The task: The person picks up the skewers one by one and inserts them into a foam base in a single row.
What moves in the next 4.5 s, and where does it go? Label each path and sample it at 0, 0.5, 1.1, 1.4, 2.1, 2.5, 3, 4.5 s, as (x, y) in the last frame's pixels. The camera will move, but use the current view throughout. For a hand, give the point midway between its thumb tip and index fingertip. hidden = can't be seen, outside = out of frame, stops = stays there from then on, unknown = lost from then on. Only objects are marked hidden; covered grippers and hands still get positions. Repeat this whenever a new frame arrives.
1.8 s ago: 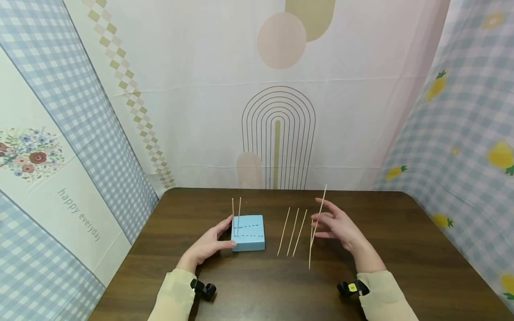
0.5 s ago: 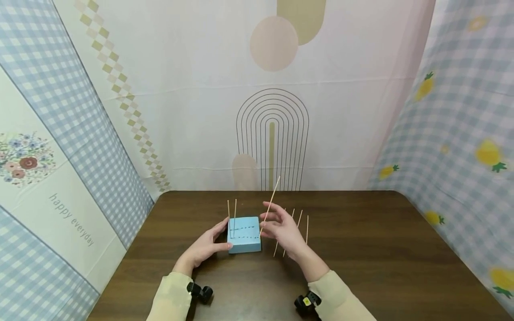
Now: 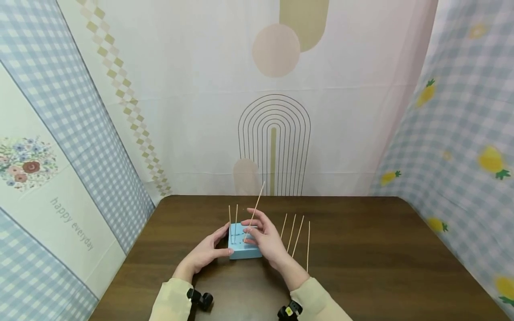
thin wooden skewer: (254, 212) (249, 211) (247, 214) (244, 218) (245, 218) (243, 220) stops
right hand: (249, 218) (243, 222) (243, 224) (241, 225) (241, 228) (241, 231) (241, 234) (242, 236)

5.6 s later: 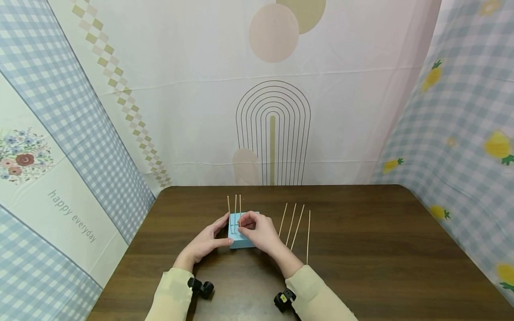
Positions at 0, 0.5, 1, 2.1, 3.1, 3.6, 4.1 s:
right hand: (241, 226) (242, 226) (254, 218) (307, 223) (309, 227) stops

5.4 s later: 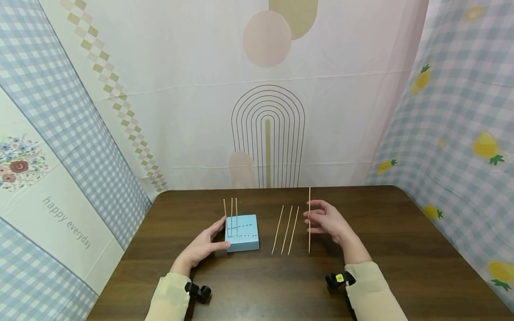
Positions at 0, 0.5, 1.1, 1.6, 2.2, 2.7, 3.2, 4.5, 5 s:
thin wooden skewer: (309, 220) (309, 213) (300, 205) (293, 201) (281, 203) (264, 205) (252, 203) (243, 210) (243, 213)
right hand: (309, 209) (310, 202) (299, 206) (290, 204) (279, 208) (262, 211) (250, 208) (242, 217) (242, 222)

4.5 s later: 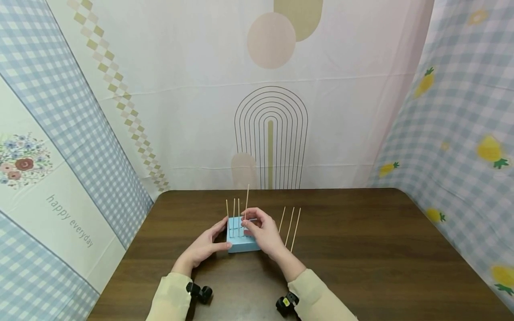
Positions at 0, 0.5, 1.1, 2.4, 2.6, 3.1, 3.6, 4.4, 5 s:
right hand: (245, 218) (244, 223) (244, 226) (244, 228) (244, 228) (244, 228) (243, 228) (245, 227) (258, 221)

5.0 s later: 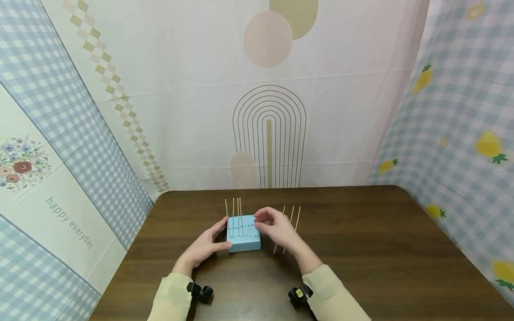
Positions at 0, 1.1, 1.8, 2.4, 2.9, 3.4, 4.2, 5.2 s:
thin wooden skewer: (296, 229) (295, 230) (295, 231) (301, 231) (305, 230) (302, 219) (291, 201) (267, 201)
right hand: (257, 220) (296, 219) (295, 223) (302, 223) (307, 222) (302, 215) (291, 196) (266, 208)

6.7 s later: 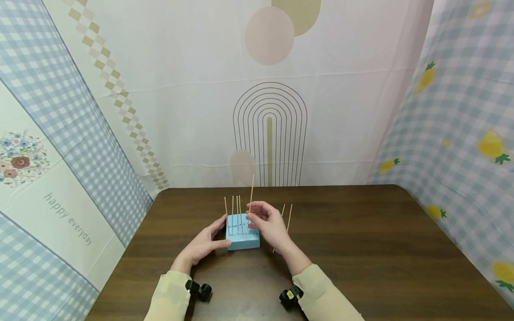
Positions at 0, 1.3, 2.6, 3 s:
thin wooden skewer: (251, 204) (248, 207) (246, 213) (245, 214)
right hand: (249, 210) (247, 214) (246, 222) (246, 224)

